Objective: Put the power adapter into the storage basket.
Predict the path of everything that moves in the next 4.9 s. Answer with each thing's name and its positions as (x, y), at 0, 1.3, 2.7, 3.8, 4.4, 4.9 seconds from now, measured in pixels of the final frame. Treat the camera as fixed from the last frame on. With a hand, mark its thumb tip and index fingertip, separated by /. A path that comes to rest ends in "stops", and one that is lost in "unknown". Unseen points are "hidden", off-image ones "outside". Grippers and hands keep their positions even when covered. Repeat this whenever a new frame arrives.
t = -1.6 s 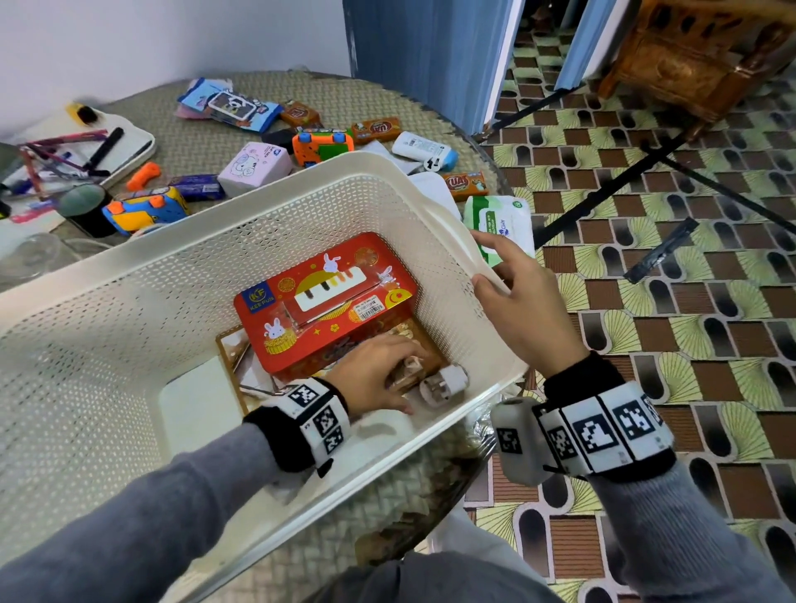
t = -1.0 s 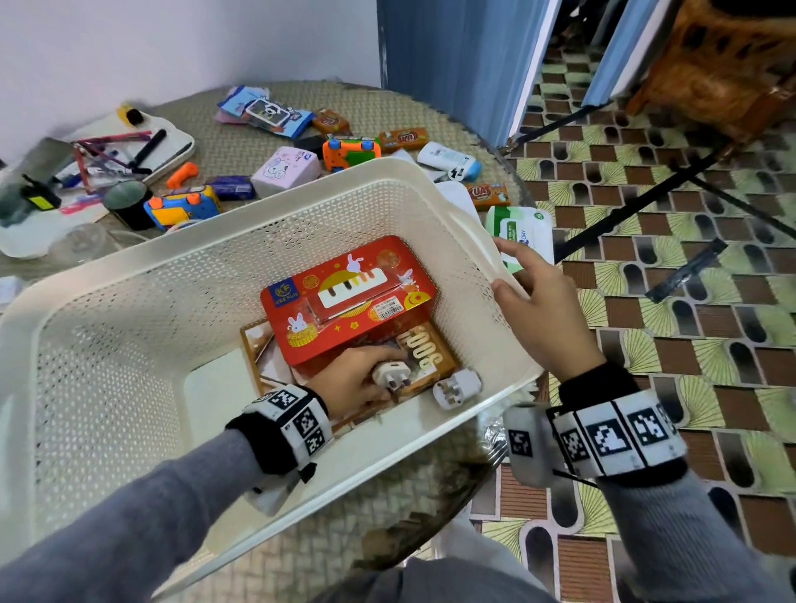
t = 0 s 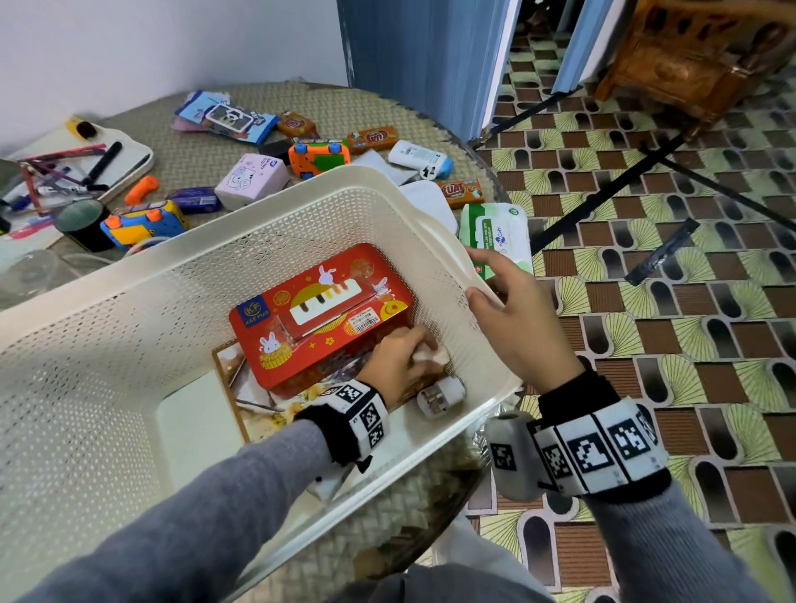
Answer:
left hand: (439, 366)/(433, 349) (414, 391)/(414, 344) (274, 435)/(283, 373) outside outside outside
right hand: (471, 288)/(458, 250) (472, 286)/(460, 247) (404, 426)/(362, 379) outside outside outside

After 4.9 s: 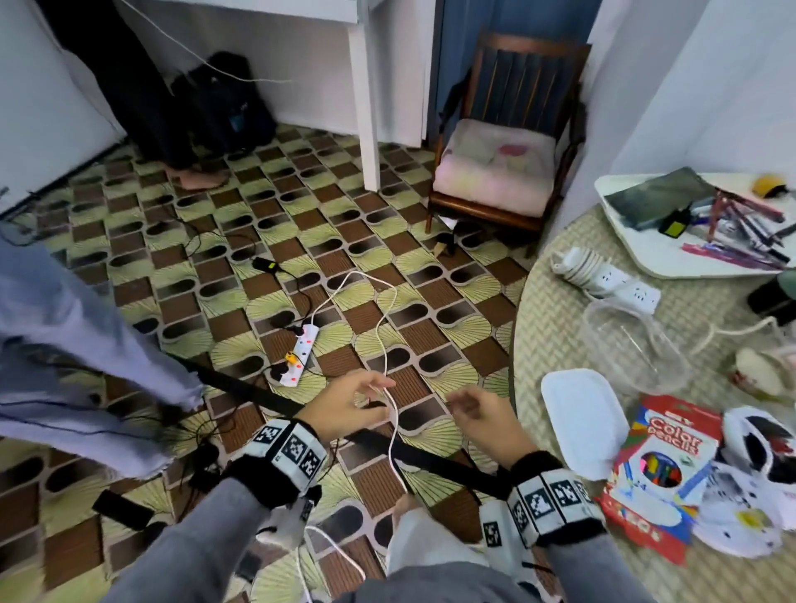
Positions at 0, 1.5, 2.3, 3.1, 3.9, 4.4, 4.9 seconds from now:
yellow plug adapter: (770, 187) (770, 187) (770, 187) (770, 187) (762, 195) (780, 177) (741, 205)
black plug adapter: (675, 223) (675, 223) (675, 223) (700, 208) (758, 213) (747, 215) (689, 252)
left hand: (388, 410)/(396, 385) (491, 212)/(506, 208) (613, 181)/(628, 181) (686, 174)/(699, 177) (755, 198)/(772, 190) (777, 185)/outside (735, 211)/(776, 210)
right hand: (457, 413)/(444, 400) (525, 233)/(527, 228) (661, 208)/(666, 195) (687, 193)/(704, 199) (768, 192)/(764, 207) (759, 191)/(759, 212) (712, 231)/(716, 245)

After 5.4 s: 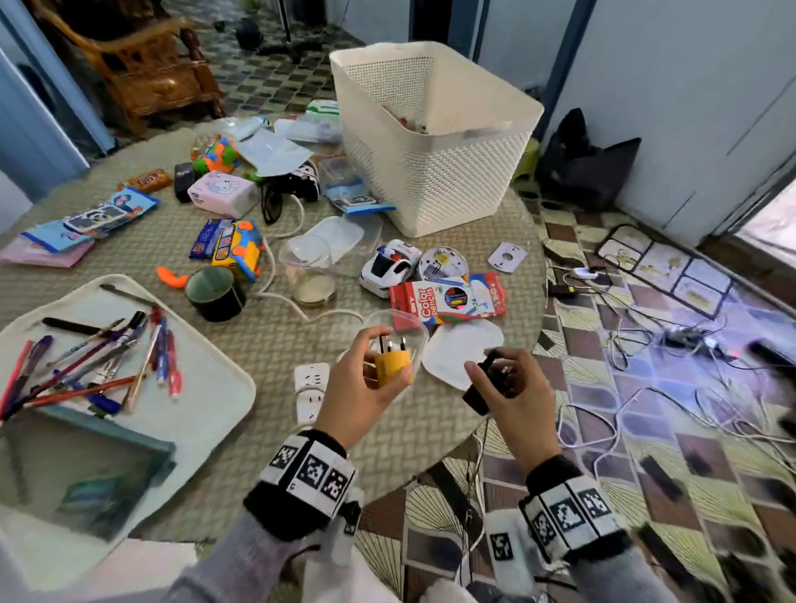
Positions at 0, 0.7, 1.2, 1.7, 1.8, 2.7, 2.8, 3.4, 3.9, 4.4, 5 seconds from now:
yellow plug adapter: (392, 363) (448, 303) (466, 265) (546, 213) (568, 199) (553, 47) (534, 38) (479, 19) (454, 70) (431, 86) (429, 101)
black plug adapter: (490, 384) (530, 329) (538, 267) (614, 206) (631, 196) (577, 53) (565, 45) (501, 21) (473, 32) (444, 60) (439, 116)
left hand: (411, 370)/(395, 334) (465, 313)/(453, 274) (480, 269)/(469, 239) (555, 218)/(541, 190) (581, 203)/(565, 177) (564, 54)/(547, 26) (544, 42)/(528, 12) (489, 22)/outside (462, 76)/(447, 50) (440, 88)/(421, 68) (437, 100)/(418, 85)
right hand: (468, 369)/(489, 357) (508, 325)/(524, 309) (522, 263)/(533, 249) (599, 204)/(605, 195) (620, 192)/(624, 183) (577, 49)/(572, 41) (562, 42)/(562, 30) (507, 17)/(492, 13) (479, 40)/(462, 27) (450, 66)/(438, 69) (443, 117)/(437, 129)

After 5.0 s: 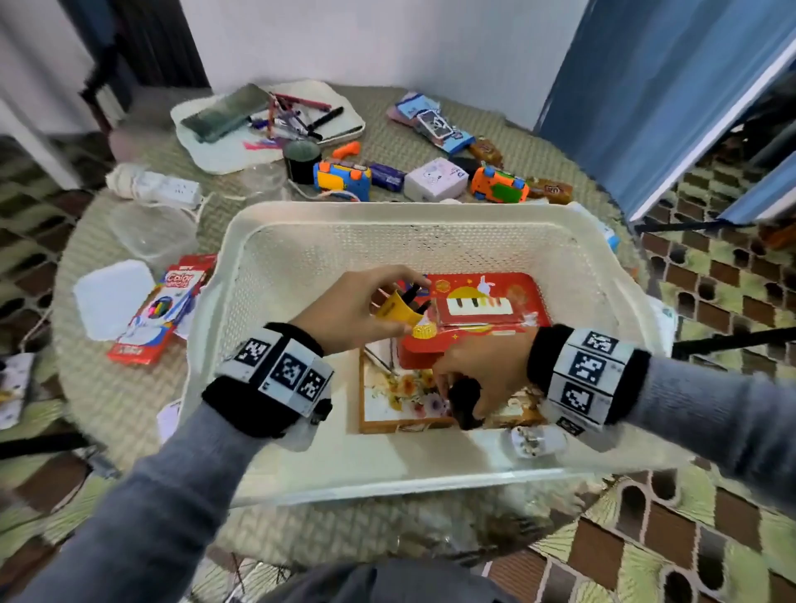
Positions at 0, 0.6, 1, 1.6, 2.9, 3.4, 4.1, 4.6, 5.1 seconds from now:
yellow plug adapter: (400, 310) (383, 331) (382, 333) (442, 401) (453, 446) (483, 446) (485, 446) (486, 451) hidden
black plug adapter: (465, 399) (449, 438) (458, 443) (508, 444) (508, 444) (508, 444) (508, 444) (508, 444) hidden
left hand: (414, 335)/(429, 288) (393, 354)/(407, 313) (392, 354)/(404, 318) (444, 425)/(467, 386) (449, 457)/(476, 432) (479, 458)/(503, 434) (484, 445)/(499, 426) (561, 380)/(573, 368) (758, 408)/(777, 395)
right hand: (472, 416)/(446, 395) (456, 456)/(430, 427) (449, 453)/(429, 427) (566, 320)/(545, 285) (629, 348)/(635, 325) (628, 348)/(635, 322) (629, 347)/(632, 328) (664, 366)/(665, 347) outside

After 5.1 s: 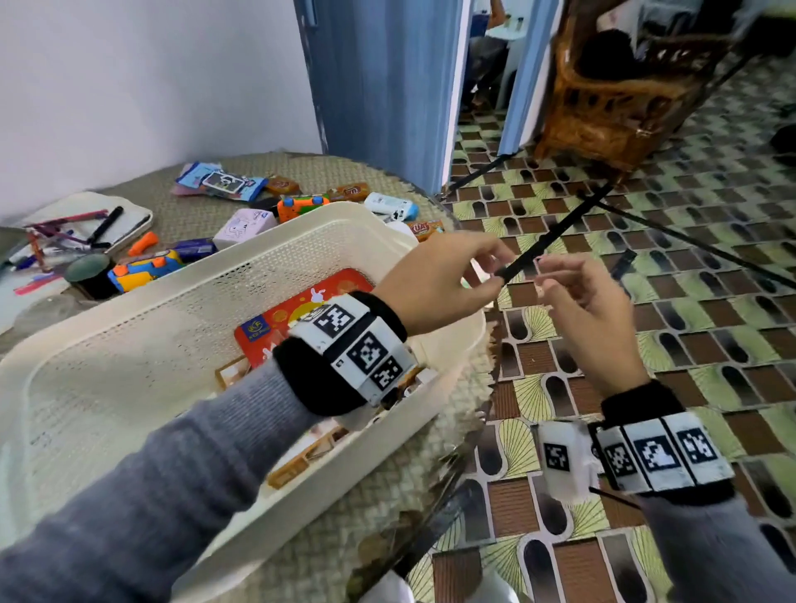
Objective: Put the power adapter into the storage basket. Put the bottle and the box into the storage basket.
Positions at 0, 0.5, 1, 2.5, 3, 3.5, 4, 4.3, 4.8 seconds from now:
white bottle with blue cap: (391, 206) (391, 206) (391, 206) (391, 206) (391, 206) (395, 207) (401, 222) (396, 215) (324, 160)
left hand: (491, 277)/(500, 262) (707, 362)/(709, 346) (647, 394)/(649, 379) (498, 213)/(491, 206) (457, 203)/(449, 199) (417, 210)/(408, 201) (397, 211)/(388, 206) (382, 206)/(372, 199) (332, 178)/(324, 180)
right hand: (543, 279)/(536, 262) (731, 374)/(719, 359) (724, 408)/(717, 394) (535, 200)/(530, 200) (471, 189)/(470, 190) (413, 192)/(401, 197) (404, 200)/(381, 214) (395, 196)/(382, 202) (341, 142)/(318, 148)

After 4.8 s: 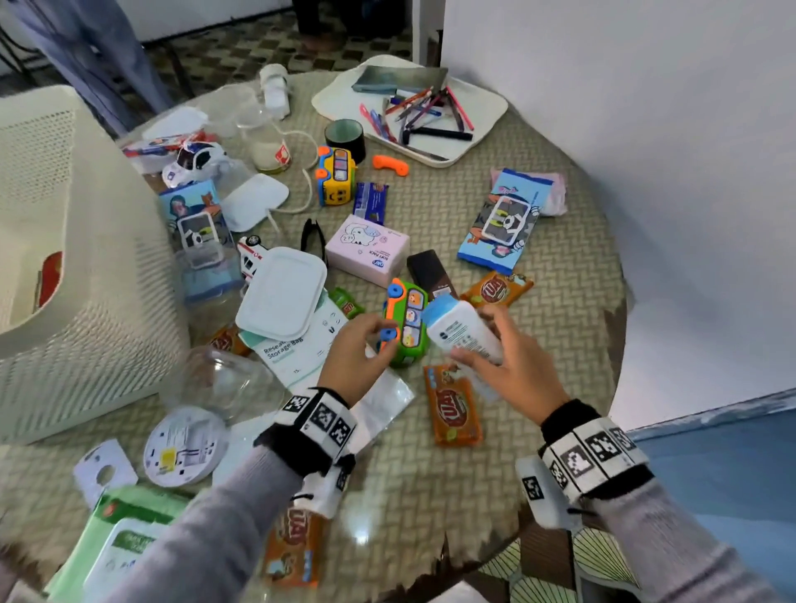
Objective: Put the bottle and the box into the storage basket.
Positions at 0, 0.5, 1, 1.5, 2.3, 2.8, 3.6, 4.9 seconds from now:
white bottle with blue cap: (464, 338) (512, 306) (513, 309) (527, 322) (530, 362) (435, 443) (258, 589) outside
dark brown box: (432, 276) (437, 286) (450, 290) (460, 274) (427, 357) (298, 417) (158, 517) outside
left hand: (393, 345)/(396, 333) (454, 290)/(418, 255) (465, 292)/(443, 258) (482, 288)/(448, 257) (452, 358)/(430, 332) (314, 400)/(308, 379) (164, 503)/(166, 477) outside
right hand: (447, 360)/(467, 321) (501, 304)/(522, 278) (498, 302)/(522, 284) (514, 316)/(537, 299) (508, 357)/(549, 343) (405, 436)/(447, 423) outside/(257, 572) outside

